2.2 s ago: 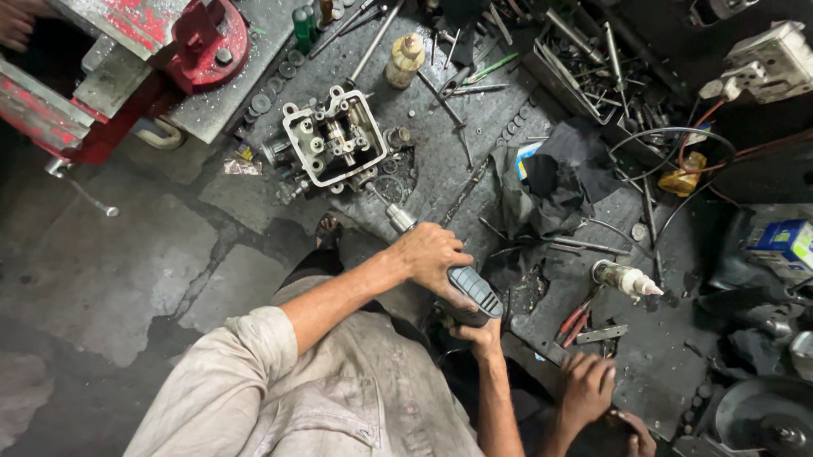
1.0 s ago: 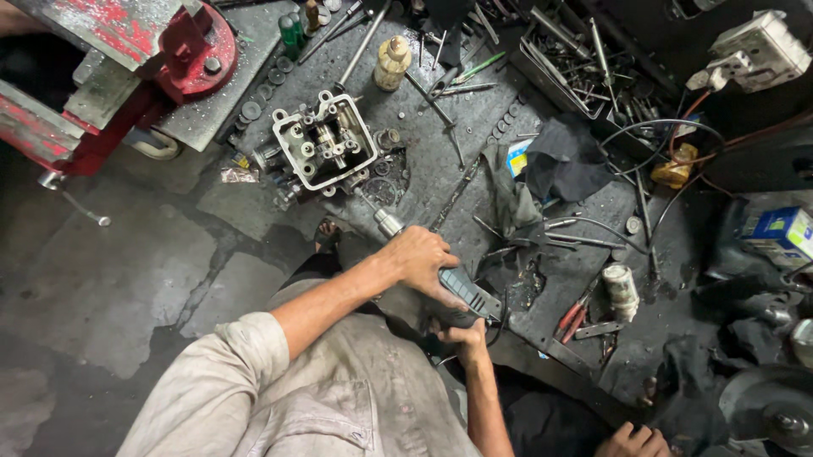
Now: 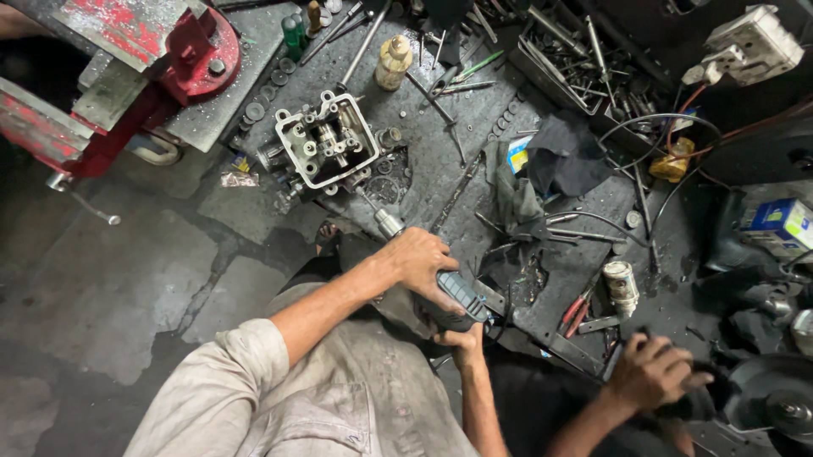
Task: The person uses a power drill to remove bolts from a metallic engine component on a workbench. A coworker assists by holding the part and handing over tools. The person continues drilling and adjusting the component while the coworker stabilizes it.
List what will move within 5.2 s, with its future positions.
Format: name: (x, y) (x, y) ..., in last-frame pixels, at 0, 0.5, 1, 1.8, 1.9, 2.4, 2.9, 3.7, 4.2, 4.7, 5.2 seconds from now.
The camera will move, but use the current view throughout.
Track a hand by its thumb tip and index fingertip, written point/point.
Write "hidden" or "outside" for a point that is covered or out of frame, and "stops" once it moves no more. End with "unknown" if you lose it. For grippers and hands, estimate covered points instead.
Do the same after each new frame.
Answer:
grey-blue power drill: (440, 277) (464, 289) (447, 280) (443, 280) (444, 279) (445, 277) (447, 278) (441, 277) (450, 284) (441, 277) (440, 280)
left hand: (454, 313)/(446, 270) (477, 334)/(468, 286) (465, 321)/(457, 277) (461, 318)/(452, 275) (461, 318)/(449, 275) (462, 317)/(450, 273) (462, 317)/(448, 275) (462, 315)/(453, 275) (467, 325)/(457, 280) (458, 316)/(444, 274) (457, 316)/(445, 275)
right hand: (443, 341)/(434, 312) (463, 357)/(456, 324) (455, 347)/(447, 322) (451, 345)/(444, 318) (452, 345)/(445, 315) (453, 343)/(448, 317) (451, 344)/(446, 319) (455, 347)/(448, 314) (454, 350)/(449, 320) (448, 343)/(442, 314) (446, 345)/(439, 319)

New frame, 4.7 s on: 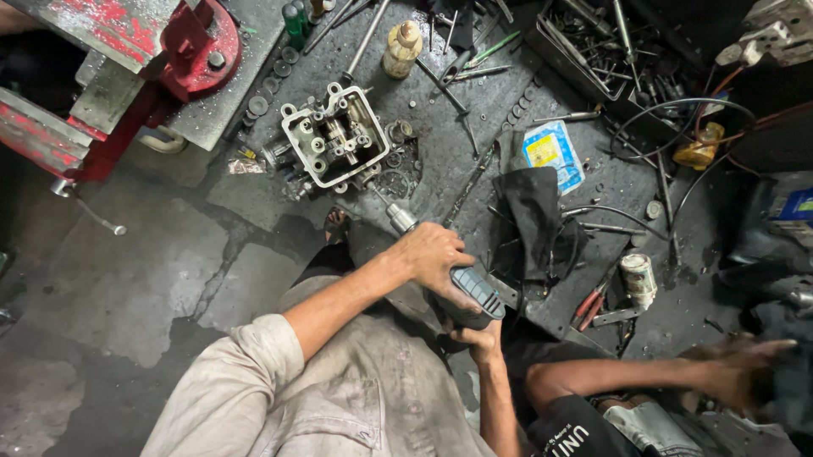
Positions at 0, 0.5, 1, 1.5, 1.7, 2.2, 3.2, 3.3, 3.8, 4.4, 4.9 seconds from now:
left hand: (469, 310)/(455, 267) (468, 311)/(456, 268) (466, 311)/(462, 266) (466, 312)/(460, 267) (466, 311)/(463, 265) (468, 312)/(465, 264) (474, 307)/(467, 260) (473, 306)/(465, 260) (477, 302)/(471, 257) (483, 299)/(475, 258) (481, 297)/(473, 255)
right hand: (460, 336)/(454, 307) (458, 338)/(450, 311) (456, 339)/(450, 311) (458, 338)/(452, 309) (458, 339)/(455, 306) (462, 337)/(456, 304) (470, 333)/(465, 306) (496, 309)/(503, 291) (505, 307)/(520, 286) (481, 321)/(478, 290) (477, 324)/(474, 285)

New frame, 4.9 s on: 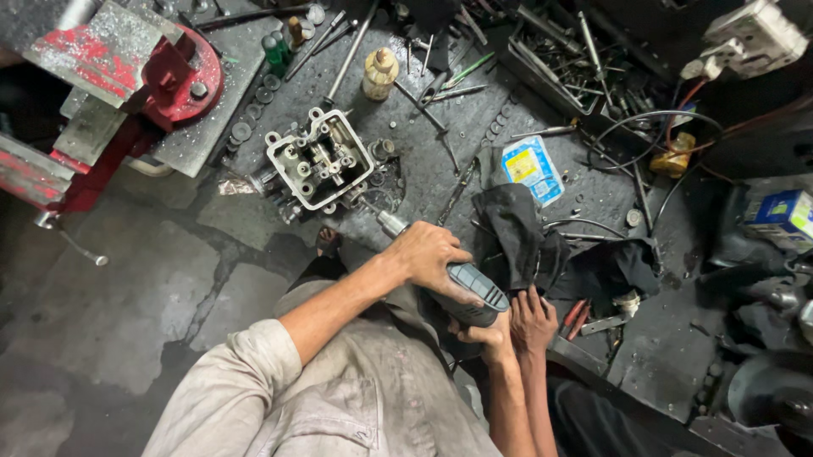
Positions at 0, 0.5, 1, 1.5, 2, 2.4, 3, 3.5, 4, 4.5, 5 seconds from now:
grey-blue power drill: (447, 265) (457, 279) (447, 268) (449, 267) (449, 266) (462, 278) (449, 270) (445, 271) (440, 276) (449, 289) (432, 287)
left hand: (473, 305)/(462, 264) (478, 327)/(459, 281) (471, 308)/(463, 267) (473, 308)/(458, 266) (475, 305)/(455, 265) (486, 321)/(461, 278) (473, 309)/(461, 265) (470, 311)/(456, 268) (468, 318)/(448, 276) (468, 333)/(460, 286) (451, 329)/(448, 282)
right hand: (471, 333)/(466, 294) (509, 295)/(516, 290) (508, 310)/(516, 315) (512, 309)/(517, 313) (504, 311)/(512, 311) (480, 334)/(506, 298) (508, 308)/(514, 313) (511, 303)/(517, 306) stops

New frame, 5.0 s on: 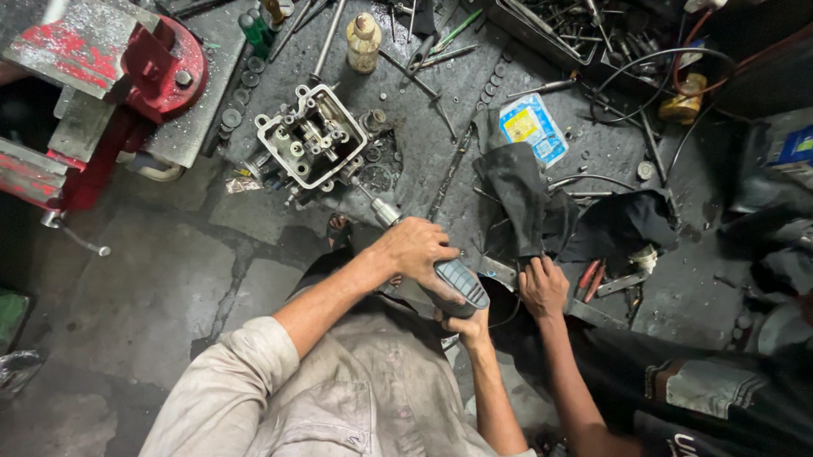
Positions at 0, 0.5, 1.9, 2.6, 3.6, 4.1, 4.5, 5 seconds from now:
grey-blue power drill: (436, 263) (438, 261) (497, 295) (501, 291) (513, 315) (505, 330) (499, 356) (480, 393)
metal engine cylinder head: (310, 138) (310, 138) (327, 135) (322, 157) (370, 131) (388, 157) (399, 173) (391, 196)
left hand: (456, 302)/(448, 256) (454, 302)/(450, 256) (327, 96)/(324, 75) (382, 128)/(371, 105) (365, 121)/(356, 91) (419, 179)/(405, 130) (415, 168)/(399, 136) (379, 181)/(377, 161)
right hand: (523, 270)/(529, 273) (523, 269)/(529, 270) (524, 272)/(530, 275) (523, 272)/(530, 270) (538, 277)/(540, 272) (541, 277)/(543, 275) (526, 310)/(530, 295) outside/(463, 423)

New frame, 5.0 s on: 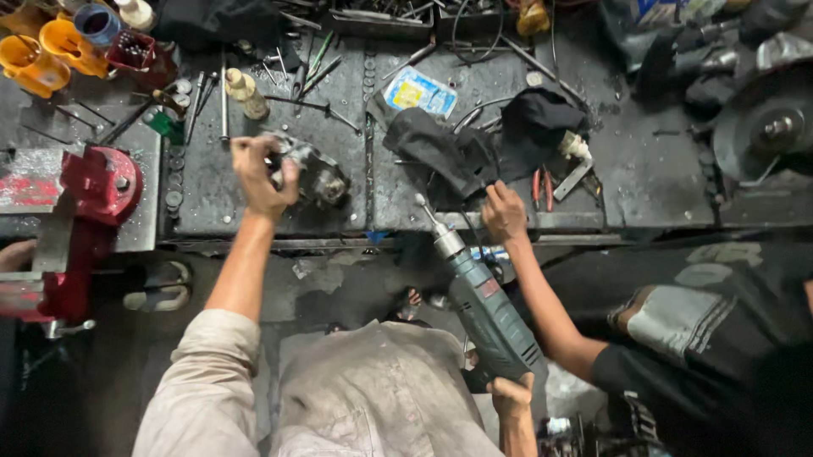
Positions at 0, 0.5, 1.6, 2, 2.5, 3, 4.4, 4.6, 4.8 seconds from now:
grey-blue power drill: (485, 308) (455, 338) (442, 332) (424, 324) (394, 312) (388, 316) (386, 299) stops
metal engine cylinder head: (307, 173) (304, 157) (296, 167) stops
left hand: (286, 162)/(275, 146) (309, 138)/(307, 119) (316, 265)/(313, 263) (435, 369)/(440, 313) (392, 350)/(390, 298) (368, 357)/(389, 306) (367, 336)/(393, 286) stops
right hand: (496, 385)/(486, 343) (468, 421)/(463, 379) (460, 412)/(452, 374) (460, 396)/(455, 333) (409, 395)/(423, 342) (380, 396)/(413, 348) (380, 365)/(417, 316) stops

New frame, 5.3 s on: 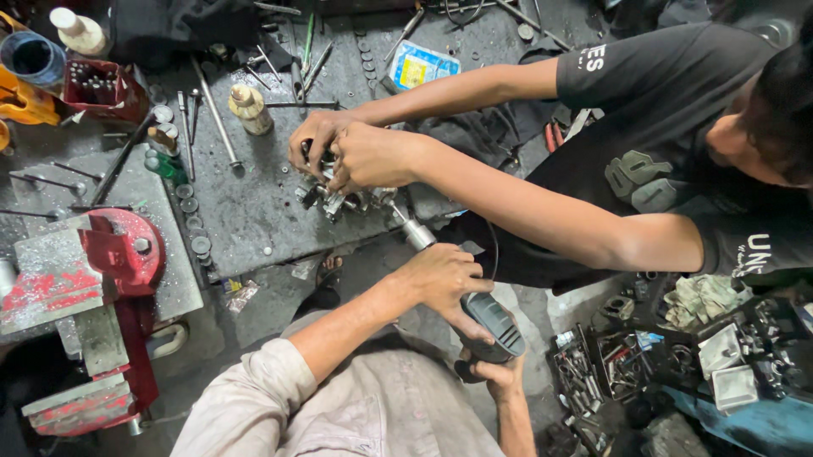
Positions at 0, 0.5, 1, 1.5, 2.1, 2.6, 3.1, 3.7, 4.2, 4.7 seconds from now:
left hand: (477, 338)/(484, 286) (482, 341)/(483, 287) (494, 345)/(485, 290) (485, 339)/(490, 285) (484, 342)/(482, 286) (486, 343)/(478, 290) (493, 349)/(475, 297) (475, 350)/(478, 297) stops
right hand: (479, 366)/(485, 311) (478, 369)/(469, 334) (488, 370)/(478, 336) (486, 363)/(489, 319) (477, 368)/(471, 335) (474, 370)/(461, 336) (481, 375)/(469, 338) (470, 367)/(476, 327) (468, 369)/(485, 311) (464, 368)/(468, 329)

